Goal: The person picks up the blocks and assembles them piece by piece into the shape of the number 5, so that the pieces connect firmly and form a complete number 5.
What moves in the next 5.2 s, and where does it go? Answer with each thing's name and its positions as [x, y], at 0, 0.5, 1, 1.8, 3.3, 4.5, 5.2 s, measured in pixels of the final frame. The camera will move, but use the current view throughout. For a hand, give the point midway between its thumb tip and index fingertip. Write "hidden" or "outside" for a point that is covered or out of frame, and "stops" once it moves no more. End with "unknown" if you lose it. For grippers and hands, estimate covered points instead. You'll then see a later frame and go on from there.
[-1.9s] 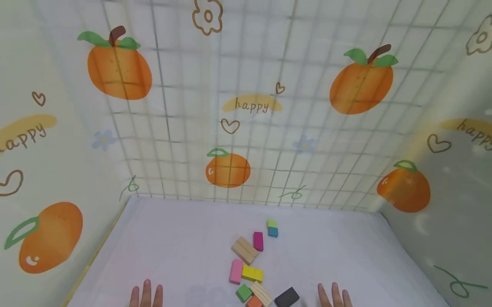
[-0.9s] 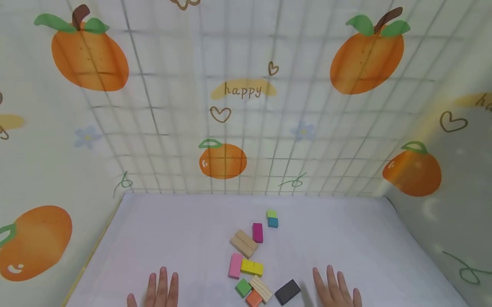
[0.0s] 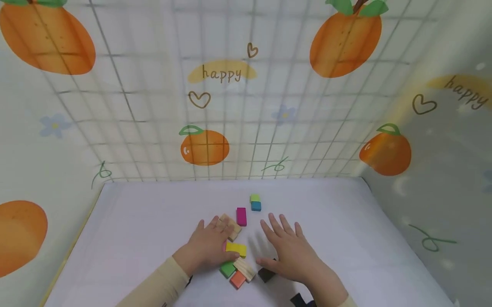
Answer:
tan wooden plank block: [232, 224] [227, 211] [228, 208] [232, 202] stops
magenta block: [241, 217] [241, 217] [241, 221] [241, 228] stops
small lime green block: [255, 198] [255, 198] [255, 198] [253, 198] [243, 198] [247, 197] [247, 197]
left hand: [252, 236] [250, 221] [251, 218] [254, 209] [259, 205] [263, 223] [247, 240]
right hand: [274, 237] [259, 223] [252, 238] [265, 206] [260, 202] [271, 228] [260, 245]

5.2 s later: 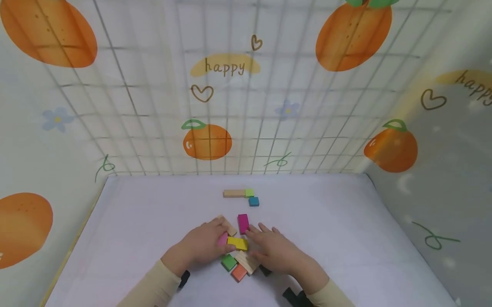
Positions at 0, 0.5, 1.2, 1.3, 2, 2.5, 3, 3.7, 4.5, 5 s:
tan wooden plank block: [228, 226] [238, 241] [233, 238] stops
magenta block: [243, 223] [243, 223] [228, 216] [225, 216] [224, 214] [212, 205] [212, 202] [216, 197] stops
light pink block: [223, 240] [224, 249] [220, 248] stops
yellow block: [237, 243] [243, 255] stops
pale striped wooden block: [245, 261] [253, 272] stops
left hand: [249, 235] [256, 244] [249, 225] [247, 224] [247, 224] [242, 219] [238, 214] [241, 209] stops
right hand: [262, 240] [258, 238] [250, 238] [251, 240] [254, 210] [260, 202] [255, 202] [250, 202] [250, 204] unknown

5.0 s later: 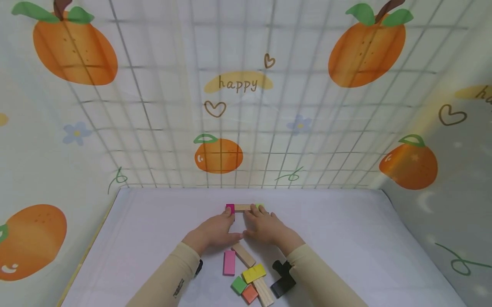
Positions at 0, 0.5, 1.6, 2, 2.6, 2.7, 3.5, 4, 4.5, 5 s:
tan wooden plank block: [244, 255] [244, 255] [244, 255] [243, 250] [256, 249] stops
light pink block: [229, 263] [229, 263] [229, 263] [230, 260] [230, 260] [229, 260] [230, 246] [231, 236] [230, 230] [230, 227]
left hand: [255, 222] [254, 222] [250, 266] [251, 282] [252, 286] [253, 287] [259, 267] [258, 253] [257, 248] [256, 245]

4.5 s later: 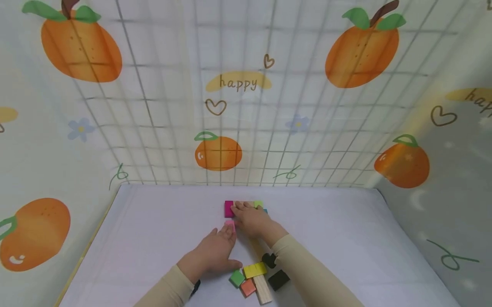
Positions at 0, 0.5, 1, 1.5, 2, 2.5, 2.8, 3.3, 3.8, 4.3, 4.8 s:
left hand: [255, 243] [254, 241] [253, 239] [252, 237] [252, 238] [250, 239] [248, 245] [257, 289] [268, 291] [273, 261] [273, 267]
right hand: [248, 212] [250, 211] [251, 211] [251, 211] [250, 212] [251, 211] [252, 209] [266, 242] [274, 262] [270, 267] [273, 260]

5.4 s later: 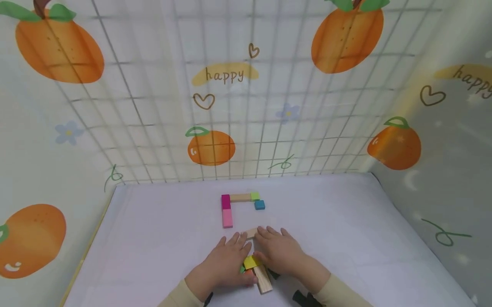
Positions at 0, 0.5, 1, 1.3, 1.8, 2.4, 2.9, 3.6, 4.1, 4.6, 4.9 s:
tan wooden plank block: [253, 233] [248, 226] [244, 224] [244, 224] [243, 224] stops

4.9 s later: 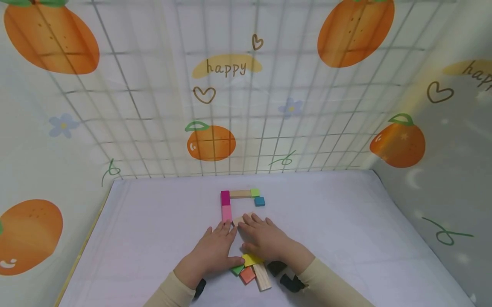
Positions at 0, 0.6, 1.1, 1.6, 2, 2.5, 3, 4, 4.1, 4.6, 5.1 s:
small teal block: [260, 201] [260, 201] [259, 201] [259, 201] [261, 213] stops
yellow block: [253, 258] [253, 258] [253, 258] [253, 258] [253, 258] [253, 258] [253, 258] [253, 258] [253, 258] [259, 252] [268, 242]

